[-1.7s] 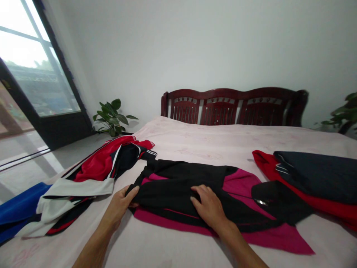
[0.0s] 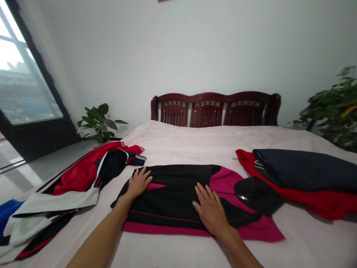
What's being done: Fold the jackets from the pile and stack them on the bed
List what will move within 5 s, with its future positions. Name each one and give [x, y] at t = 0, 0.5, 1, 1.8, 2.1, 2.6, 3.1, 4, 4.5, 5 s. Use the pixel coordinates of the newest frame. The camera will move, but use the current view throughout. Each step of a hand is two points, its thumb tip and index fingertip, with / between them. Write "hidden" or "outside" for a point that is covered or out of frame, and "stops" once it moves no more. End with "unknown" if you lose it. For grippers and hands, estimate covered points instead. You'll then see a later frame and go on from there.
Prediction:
black and magenta jacket: [199, 199] [199, 199] [199, 199] [199, 199] [199, 199] [201, 199] [201, 200] [201, 200] [210, 201] [219, 202]
right hand: [195, 202]/[195, 187] [195, 202]/[194, 188] [196, 202]/[195, 188] [195, 202]/[194, 188] [190, 196]/[186, 189] [162, 187]/[162, 182] [177, 175]/[182, 169] [146, 185]/[151, 174] [176, 167]/[163, 164] [208, 175]/[199, 174]

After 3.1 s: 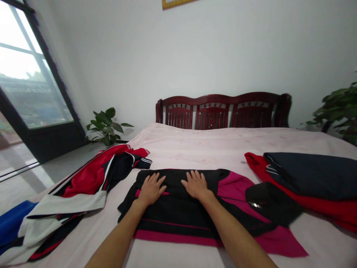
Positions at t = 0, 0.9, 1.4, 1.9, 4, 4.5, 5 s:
black and magenta jacket: [209, 206] [210, 207] [220, 208] [230, 209] [215, 209] [216, 203] [219, 211]
left hand: [165, 186]/[165, 177] [138, 188]/[138, 191] [177, 177]/[174, 165] [205, 194]/[206, 179] [177, 183]/[183, 179] [234, 212]/[234, 196] [237, 266]/[239, 229]
right hand: [184, 179]/[188, 173] [152, 189]/[157, 177] [183, 171]/[170, 167] [217, 180]/[207, 179] [188, 180]/[186, 172] [233, 180]/[222, 183] [210, 188]/[207, 177]

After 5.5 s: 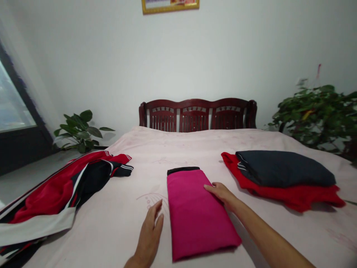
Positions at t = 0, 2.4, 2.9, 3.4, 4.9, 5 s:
black and magenta jacket: [198, 211] [291, 164] [299, 170] stops
red, navy and white track jacket: [57, 195] [57, 195] [57, 195] [57, 195] [60, 189] [62, 187]
left hand: [162, 214]/[162, 202] [162, 213]/[169, 211] [162, 213]/[169, 211] [162, 214]/[169, 211] [51, 204]/[56, 200] [51, 193]/[56, 190]
right hand: [203, 185]/[205, 187] [263, 168]/[266, 161] unknown

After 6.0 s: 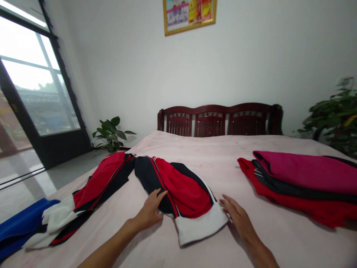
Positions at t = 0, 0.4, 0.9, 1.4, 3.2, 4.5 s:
red, navy and white track jacket: [180, 194] [173, 189] [185, 160] [203, 156] [173, 171] [192, 208]
left hand: [160, 215]/[167, 192] [181, 210]/[190, 189] [190, 133]/[195, 135] [154, 121]/[163, 122] unknown
right hand: [224, 201]/[222, 195] [199, 212]/[190, 198] [210, 196]/[197, 204] [249, 164]/[244, 163] [140, 214]/[145, 193] [227, 202]/[227, 203]

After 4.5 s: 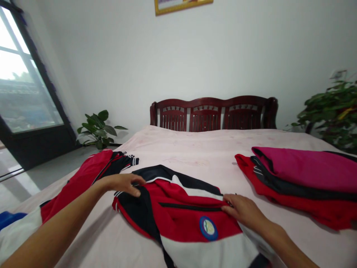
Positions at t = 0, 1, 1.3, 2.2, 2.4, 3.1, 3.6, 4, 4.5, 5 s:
red, navy and white track jacket: [187, 216] [200, 207] [201, 207] [194, 200] [194, 201] [192, 194] [187, 205] [184, 215] [192, 201] [190, 199]
left hand: [138, 194]/[146, 185] [192, 162]/[199, 161] [163, 176]/[163, 165] [147, 175]/[142, 176] [147, 176]/[144, 175] [152, 206]/[159, 189] [122, 229]/[134, 224] [115, 259]/[122, 257] [145, 176]/[155, 181] [133, 235]/[144, 219]
right hand: [226, 205]/[226, 206] [195, 171]/[197, 153] [271, 155]/[273, 146] [226, 176]/[232, 177] unknown

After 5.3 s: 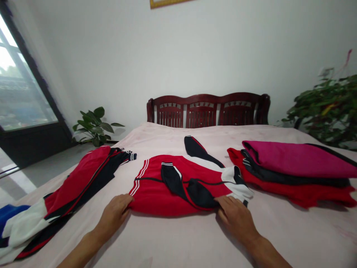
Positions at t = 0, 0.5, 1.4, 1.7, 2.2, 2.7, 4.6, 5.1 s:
red, navy and white track jacket: [184, 188] [185, 198] [186, 193] [185, 188] stops
left hand: [127, 208]/[134, 204] [121, 221]/[132, 217] [138, 209]/[141, 209] [146, 193]/[149, 191] [174, 177]/[170, 172] [169, 168]/[169, 170] [127, 194]/[129, 188] [131, 193]/[130, 186]

